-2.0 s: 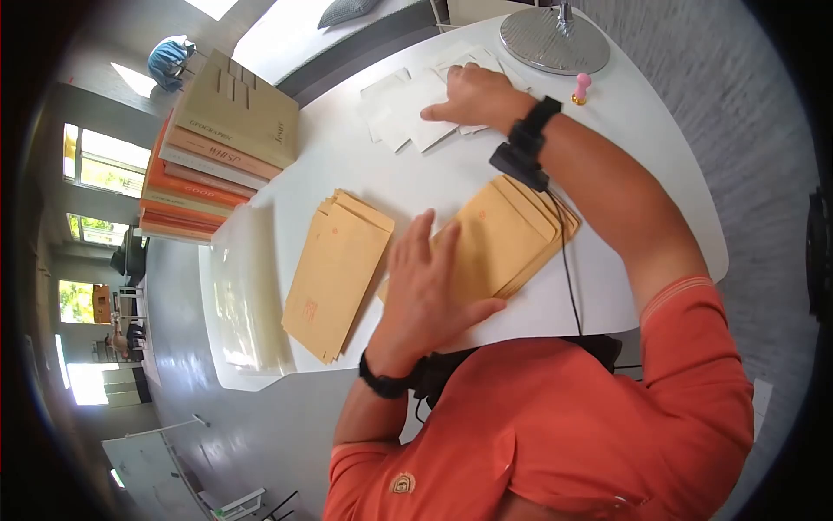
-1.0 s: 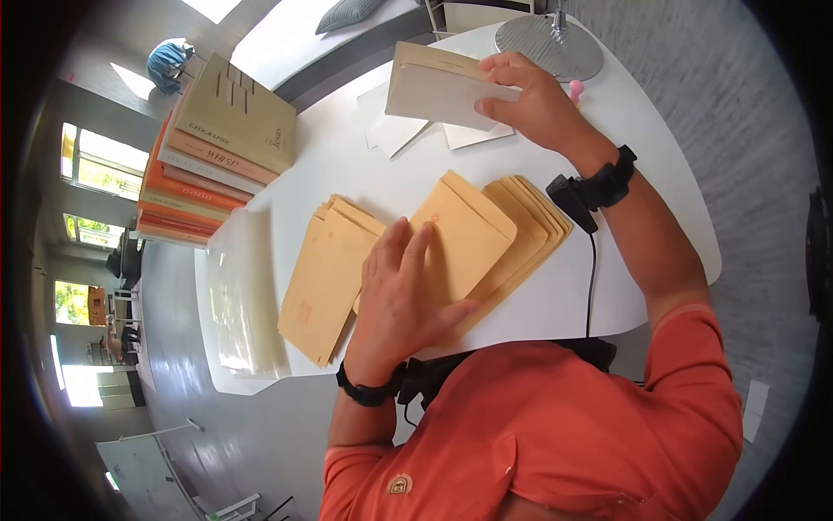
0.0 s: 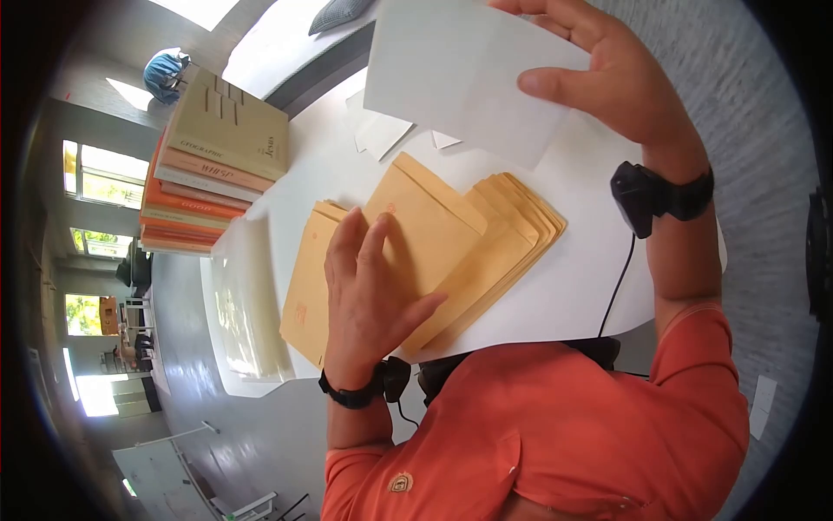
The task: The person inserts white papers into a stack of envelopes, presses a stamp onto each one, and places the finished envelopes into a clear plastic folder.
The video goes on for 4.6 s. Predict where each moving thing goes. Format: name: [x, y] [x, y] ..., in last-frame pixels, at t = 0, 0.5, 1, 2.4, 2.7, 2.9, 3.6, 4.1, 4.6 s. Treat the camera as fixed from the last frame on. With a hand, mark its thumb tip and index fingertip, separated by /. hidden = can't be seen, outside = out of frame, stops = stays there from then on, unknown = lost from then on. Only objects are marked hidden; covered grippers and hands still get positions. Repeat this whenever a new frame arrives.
tan envelope: [410, 241] [407, 245] [439, 257] [321, 272] stops
tan envelope: [479, 267] [479, 267] [479, 267] [479, 267] [479, 267] [469, 246] [455, 241] [457, 232] [394, 238]
folded white paper: [469, 81] [502, 160] [528, 208] hidden hidden hidden hidden hidden hidden
folded white paper: hidden hidden [457, 105] [457, 105] [457, 105] [453, 107] [466, 88] [473, 74] [442, 82]
left hand: [436, 295]/[385, 218] [429, 298]/[378, 221] [449, 309]/[422, 227] [351, 300]/[295, 240] [488, 311]/[456, 230] [493, 309]/[467, 230] [482, 282]/[448, 224] [481, 284]/[449, 204] [434, 290]/[373, 202]
right hand: [524, 77]/[501, 31] [534, 136]/[497, 101] [518, 175]/[483, 147] [482, 102]/[502, 81] [475, 133]/[496, 90] [483, 130]/[497, 92] [502, 85]/[497, 74] [508, 71]/[502, 51] [504, 19]/outside

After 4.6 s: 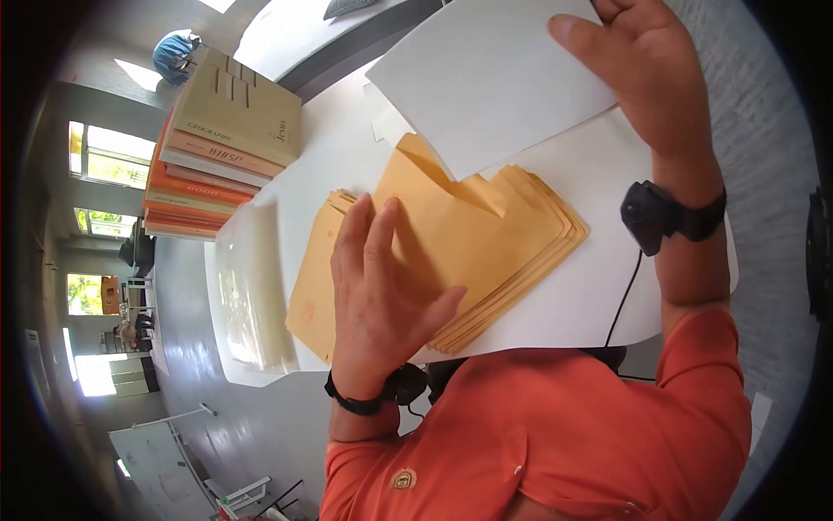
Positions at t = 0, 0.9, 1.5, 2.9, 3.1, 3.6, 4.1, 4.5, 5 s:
tan envelope: [420, 241] [420, 245] hidden [321, 279] stops
tan envelope: [501, 260] [501, 260] [501, 260] [484, 249] [490, 248] [481, 247] [468, 241] [429, 237] [409, 242]
folded white paper: [492, 81] [455, 157] hidden hidden hidden hidden hidden hidden hidden
folded white paper: hidden hidden [472, 91] [472, 91] [477, 90] [515, 97] [512, 101] [507, 70] [402, 238]
right hand: [554, 19]/outside [473, 114]/[447, 89] [447, 183]/[448, 174] [488, 99]/[525, 103] [487, 96]/[526, 104] [535, 106]/[541, 93] [520, 123]/[536, 100] [510, 60]/[514, 45] [464, 169]/[462, 142]

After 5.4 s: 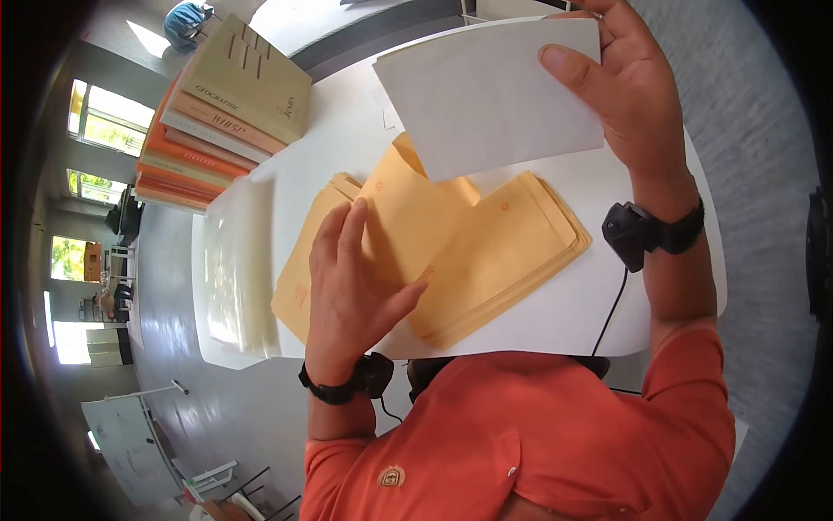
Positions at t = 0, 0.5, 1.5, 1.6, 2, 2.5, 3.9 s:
tan envelope: [404, 234] [413, 237] [439, 232] [442, 232] [389, 220] [301, 274] [301, 274]
tan envelope: [488, 254] [488, 254] [488, 254] [488, 254] [488, 254] [484, 256] [440, 230]
folded white paper: [492, 98] [515, 149] [512, 211] hidden hidden hidden hidden
folded white paper: [420, 100] [420, 100] [420, 100] [420, 100] [420, 100] [413, 99] [481, 103]
left hand: [415, 286]/[365, 200] [414, 294]/[372, 209] [430, 293]/[393, 207] [432, 293]/[395, 206] [391, 288]/[344, 210] [500, 307]/[474, 224] [440, 297]/[405, 208]
right hand: [539, 56]/[539, 5] [535, 103]/[507, 56] [479, 172]/[482, 166] [480, 174]/[482, 167] [498, 117]/[513, 111] [422, 97]/[445, 72] [584, 84]/[580, 52]

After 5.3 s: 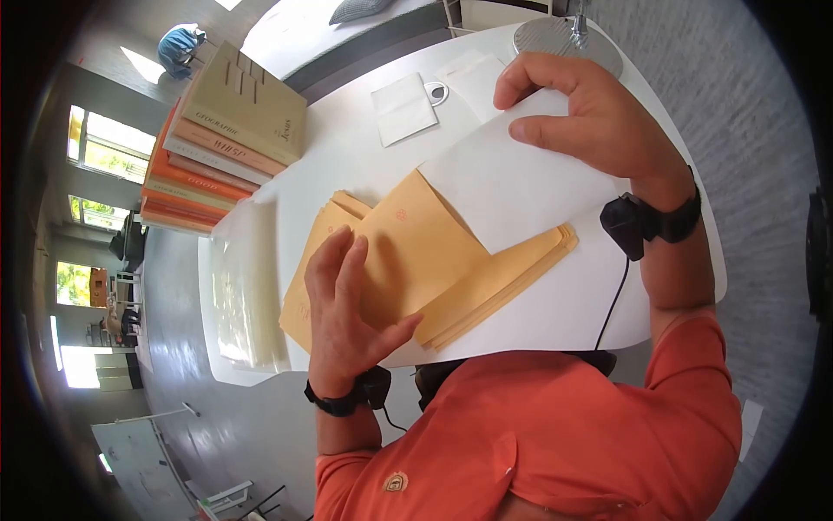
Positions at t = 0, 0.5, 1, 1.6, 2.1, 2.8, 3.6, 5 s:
tan envelope: [404, 254] [396, 242] [393, 246] [358, 250] [337, 252] [319, 262] stops
tan envelope: [491, 284] [491, 284] [491, 284] [491, 284] [491, 284] [434, 275] [480, 242] [495, 221]
folded white paper: [514, 176] [469, 169] [451, 173] hidden hidden hidden hidden hidden
folded white paper: [404, 108] [404, 108] [404, 108] [404, 108] [404, 108] [402, 108] [520, 41] [552, 167]
right hand: [523, 124]/[510, 99] [486, 146]/[463, 98] [466, 155]/[460, 125] [458, 197]/[447, 182] [455, 131]/[460, 117] [411, 120]/[434, 90] [569, 53]/[566, 14] [545, 152]/[516, 102]

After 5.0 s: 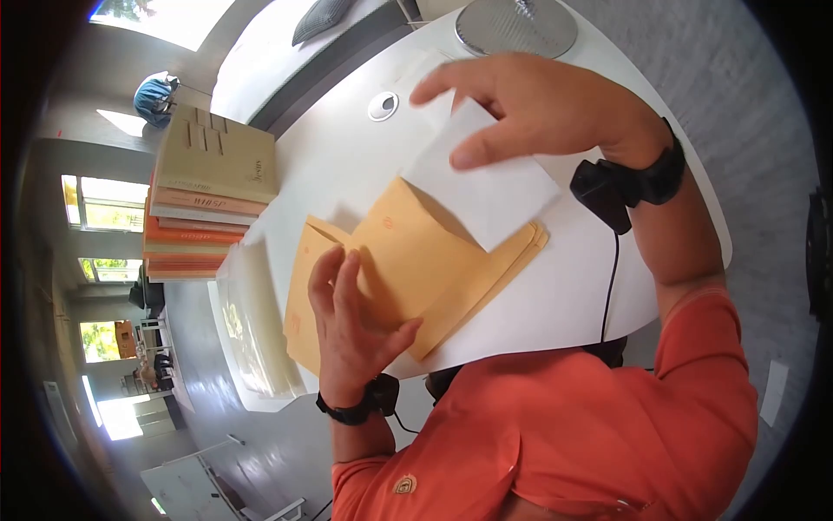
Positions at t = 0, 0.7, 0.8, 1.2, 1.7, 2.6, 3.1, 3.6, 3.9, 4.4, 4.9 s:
tan envelope: [406, 260] [380, 257] [370, 253] [270, 312] [270, 312] [270, 312] [270, 312] [270, 312] [270, 312] hidden hidden
tan envelope: [475, 289] [475, 289] [475, 289] [475, 289] [435, 274] [344, 273] [356, 287] [348, 288] [350, 284] [318, 280] [277, 317]
folded white paper: [439, 90] [439, 90] [439, 90] [439, 90] [451, 95] [369, 121] [427, 185] [386, 215] [390, 227] hidden hidden
left hand: [417, 320]/[356, 252] [414, 315]/[339, 250] [400, 316]/[324, 256] [386, 322]/[335, 272] [475, 308]/[439, 244] [400, 324]/[315, 261] [403, 330]/[327, 265] [401, 326]/[323, 262] [404, 325]/[330, 262] [372, 327]/[301, 270] [469, 315]/[425, 247]
right hand: [471, 162]/[435, 111] [431, 196]/[428, 181] [430, 170]/[430, 155] [442, 100]/[457, 62] [472, 109]/[489, 75] [419, 38]/[395, 4] [423, 139]/[407, 119] [404, 177]/[404, 163] [399, 212]/[401, 203] [398, 157]/[395, 139] [452, 112]/[481, 80]

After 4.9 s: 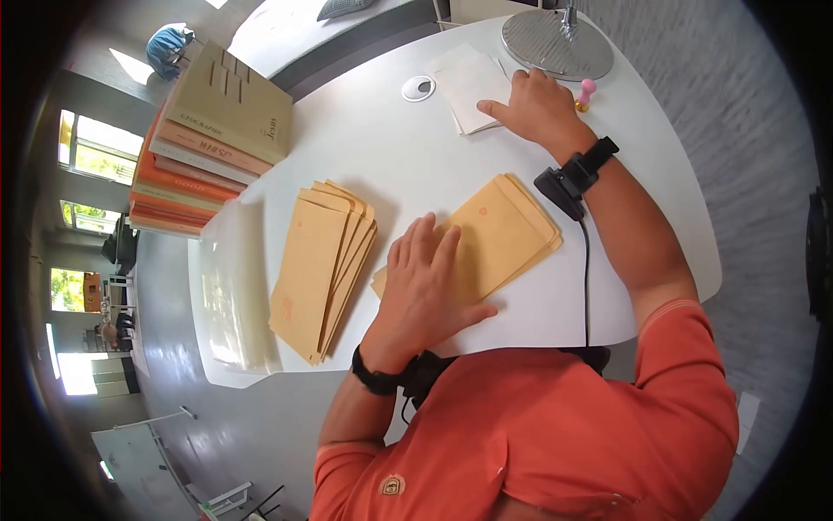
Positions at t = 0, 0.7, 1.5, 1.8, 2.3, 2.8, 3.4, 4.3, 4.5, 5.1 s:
tan envelope: [469, 251] [458, 239] [374, 248] [381, 245] [366, 247] [382, 253] [406, 265] [383, 247] [380, 248] [318, 280]
folded white paper: [475, 91] [483, 74] [425, 135] [434, 104] [448, 127] [470, 151] [494, 177] [416, 198] [411, 202] [340, 216]
left hand: [480, 305]/[450, 228] [457, 313]/[423, 227] [401, 306]/[335, 231] [404, 308]/[337, 233] [400, 307]/[327, 237] [404, 314]/[342, 239] [416, 318]/[369, 245] [403, 310]/[342, 234] [401, 309]/[340, 235] [474, 305]/[437, 225]
right hand: [489, 108]/[521, 86] [503, 67]/[506, 56] [479, 97]/[470, 56] [493, 60]/[489, 26] [492, 89]/[480, 49] [513, 115]/[487, 75] [497, 142]/[467, 105] [455, 199]/[447, 197] [452, 204]/[443, 201] [464, 100]/[499, 69]

